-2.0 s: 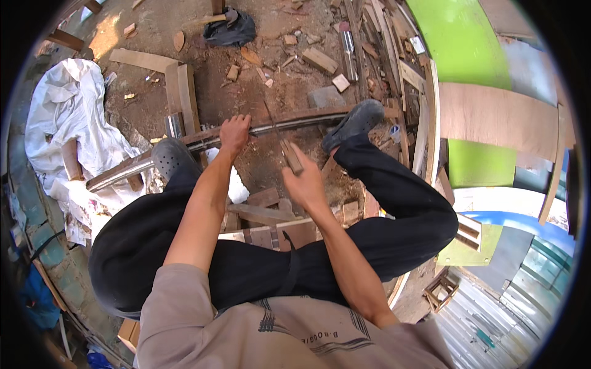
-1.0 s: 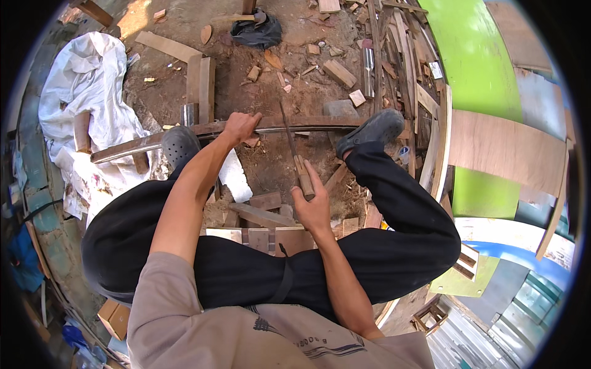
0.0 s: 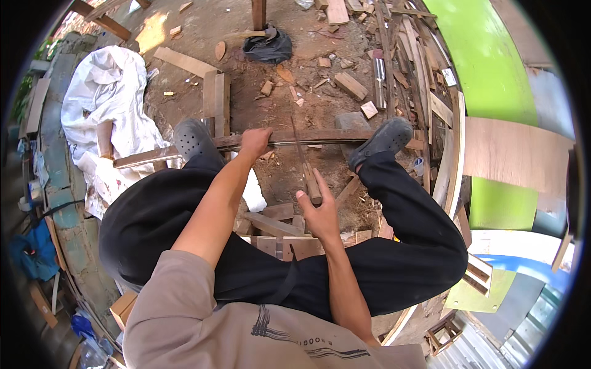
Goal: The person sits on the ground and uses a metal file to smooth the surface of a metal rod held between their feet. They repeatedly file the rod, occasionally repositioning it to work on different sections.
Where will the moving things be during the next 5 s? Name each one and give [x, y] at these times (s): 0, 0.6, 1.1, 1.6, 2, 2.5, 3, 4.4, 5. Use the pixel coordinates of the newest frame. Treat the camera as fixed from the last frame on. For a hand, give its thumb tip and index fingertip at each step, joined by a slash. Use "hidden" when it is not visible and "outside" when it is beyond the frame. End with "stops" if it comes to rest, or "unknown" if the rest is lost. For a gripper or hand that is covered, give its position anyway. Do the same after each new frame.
hand saw with wooden handle: [304, 161] [300, 161] [300, 157] [299, 150] [300, 155] [302, 178] [300, 153] [303, 176] [300, 167]
left hand: [271, 149]/[267, 136] [291, 131]/[270, 139] [289, 134]/[266, 140] [286, 128]/[270, 138] [288, 129]/[273, 139] [285, 127]/[271, 137] [287, 126]/[272, 135] [286, 127]/[272, 138] [285, 131]/[271, 142]
right hand: [299, 192]/[312, 172] [298, 190]/[311, 164] [297, 192]/[306, 168] [301, 187]/[308, 163] [303, 188]/[310, 164] [305, 205]/[312, 176] [303, 184]/[310, 160] [305, 199]/[312, 173] [302, 190]/[309, 166]

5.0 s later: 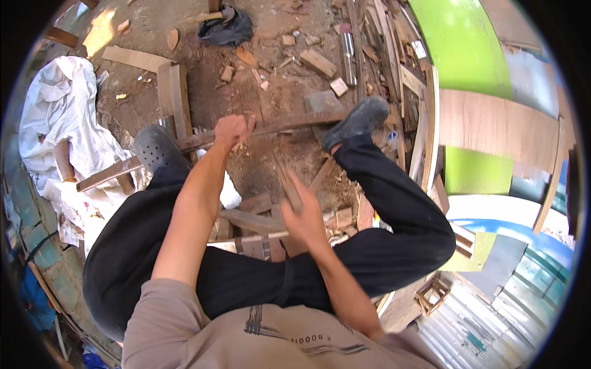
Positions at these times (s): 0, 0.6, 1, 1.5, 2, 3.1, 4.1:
hand saw with wooden handle: [278, 166] [276, 141] [273, 139] [274, 152] [286, 185] [287, 187] [272, 144]
right hand: [283, 191]/[288, 163] [285, 180]/[289, 153] [281, 178]/[285, 152] [276, 185]/[282, 158] [288, 212]/[293, 179] [287, 214]/[295, 179] [276, 180]/[281, 151]

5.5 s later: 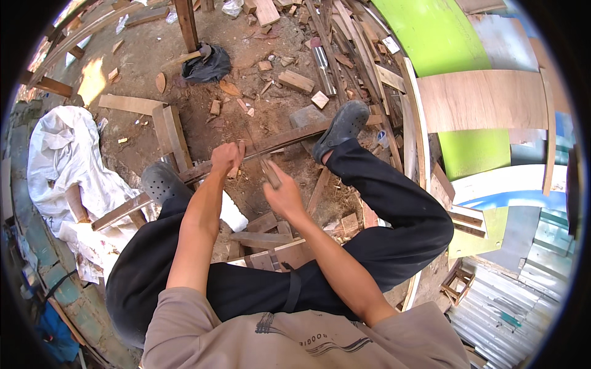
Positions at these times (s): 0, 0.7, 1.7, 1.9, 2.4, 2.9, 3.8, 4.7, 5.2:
hand saw with wooden handle: [262, 159] [271, 177] [280, 206] [263, 164] [274, 200] [334, 186] [303, 202] [297, 192] [290, 192]
left hand: [243, 142]/[232, 154] [239, 144]/[230, 157] [238, 143]/[228, 156] [240, 143]/[230, 155] [237, 142]/[227, 154] [265, 184]/[261, 165] [247, 166]/[232, 149] [245, 167]/[231, 162] [241, 160]/[230, 148]
right hand: [272, 193]/[273, 168] [281, 210]/[281, 182] [285, 233]/[286, 201] [267, 194]/[270, 169] [285, 229]/[287, 197] [342, 228]/[346, 200] [316, 245]/[321, 207] [311, 234]/[318, 199] [301, 237]/[311, 203]

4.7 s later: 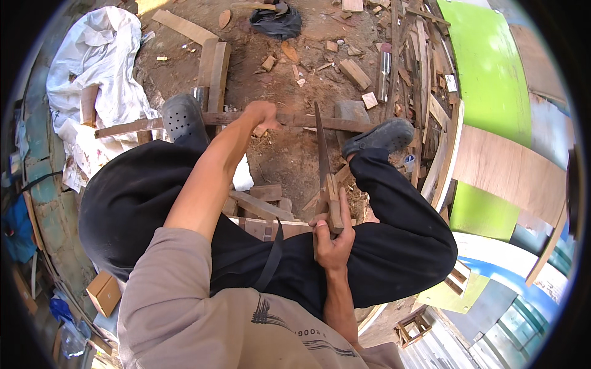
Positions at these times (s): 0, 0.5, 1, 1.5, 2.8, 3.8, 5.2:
hand saw with wooden handle: [327, 173] [321, 170] [305, 172] [314, 169] [304, 163] [304, 125] [307, 157]
left hand: [278, 131]/[265, 121] [276, 123]/[271, 107] [279, 129]/[272, 114] stops
right hand: [323, 221]/[343, 190] [312, 220]/[336, 190] [306, 219]/[324, 190] [310, 215]/[329, 187] [301, 198]/[315, 171] [299, 159]/[310, 135] [304, 188]/[314, 160]

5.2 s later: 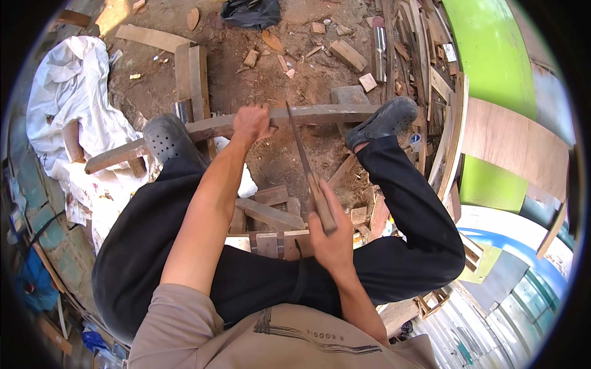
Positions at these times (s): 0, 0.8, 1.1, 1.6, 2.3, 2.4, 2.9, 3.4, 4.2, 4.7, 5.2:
hand saw with wooden handle: [308, 172] [303, 169] [306, 176] [308, 177] [316, 182] [307, 158] [303, 133] [320, 187] [326, 204] [367, 189] [352, 184]
left hand: [272, 130]/[260, 115] [268, 132]/[256, 117] [267, 128]/[256, 113] [270, 128]/[259, 113] [275, 130]/[264, 114] [274, 130]/[264, 114] [274, 129]/[263, 113] [283, 138]/[270, 104] [289, 139]/[278, 111] [327, 174]/[317, 165] [298, 130]/[284, 104]
right hand: [310, 207]/[317, 173] [301, 194]/[313, 157] [310, 210]/[317, 174] [311, 214]/[317, 180] [324, 222]/[328, 189] [313, 192]/[318, 160] [308, 167]/[313, 139] [322, 235]/[336, 204] [319, 272]/[342, 233] [368, 246]/[396, 209] [350, 239]/[364, 205]

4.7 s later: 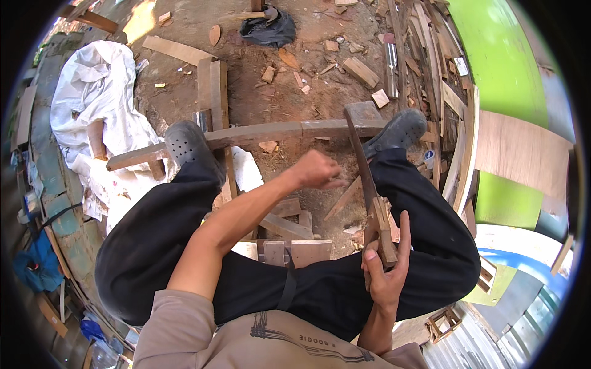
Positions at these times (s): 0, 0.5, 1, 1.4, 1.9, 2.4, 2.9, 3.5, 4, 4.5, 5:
hand saw with wooden handle: [371, 194] [357, 189] [338, 191] [324, 187] [323, 179] [359, 182] [350, 181] [335, 178] [329, 181] [323, 185] [325, 194]
long wooden strip with shiny metal rod edge: [268, 132] [268, 132] [268, 132] [263, 133] [264, 136] [266, 128] [263, 120] [265, 125] [269, 130] [274, 128] [274, 129]
left hand: [338, 185]/[328, 175] [310, 141]/[297, 116] [298, 167]/[297, 154] [288, 147]/[277, 121] [283, 148]/[276, 128] [288, 139]/[280, 120] [286, 129]/[275, 105] [284, 141]/[277, 122] [290, 144]/[285, 120] [298, 132]/[290, 119] [302, 125]/[290, 123]
right hand: [370, 251]/[401, 215] [353, 244]/[369, 211] [342, 239]/[359, 207] [328, 232]/[346, 201] [329, 230]/[344, 198] [362, 233]/[377, 205] [350, 231]/[366, 203] [332, 225]/[354, 194] [328, 226]/[348, 195] [316, 231]/[336, 196] [320, 238]/[339, 206]

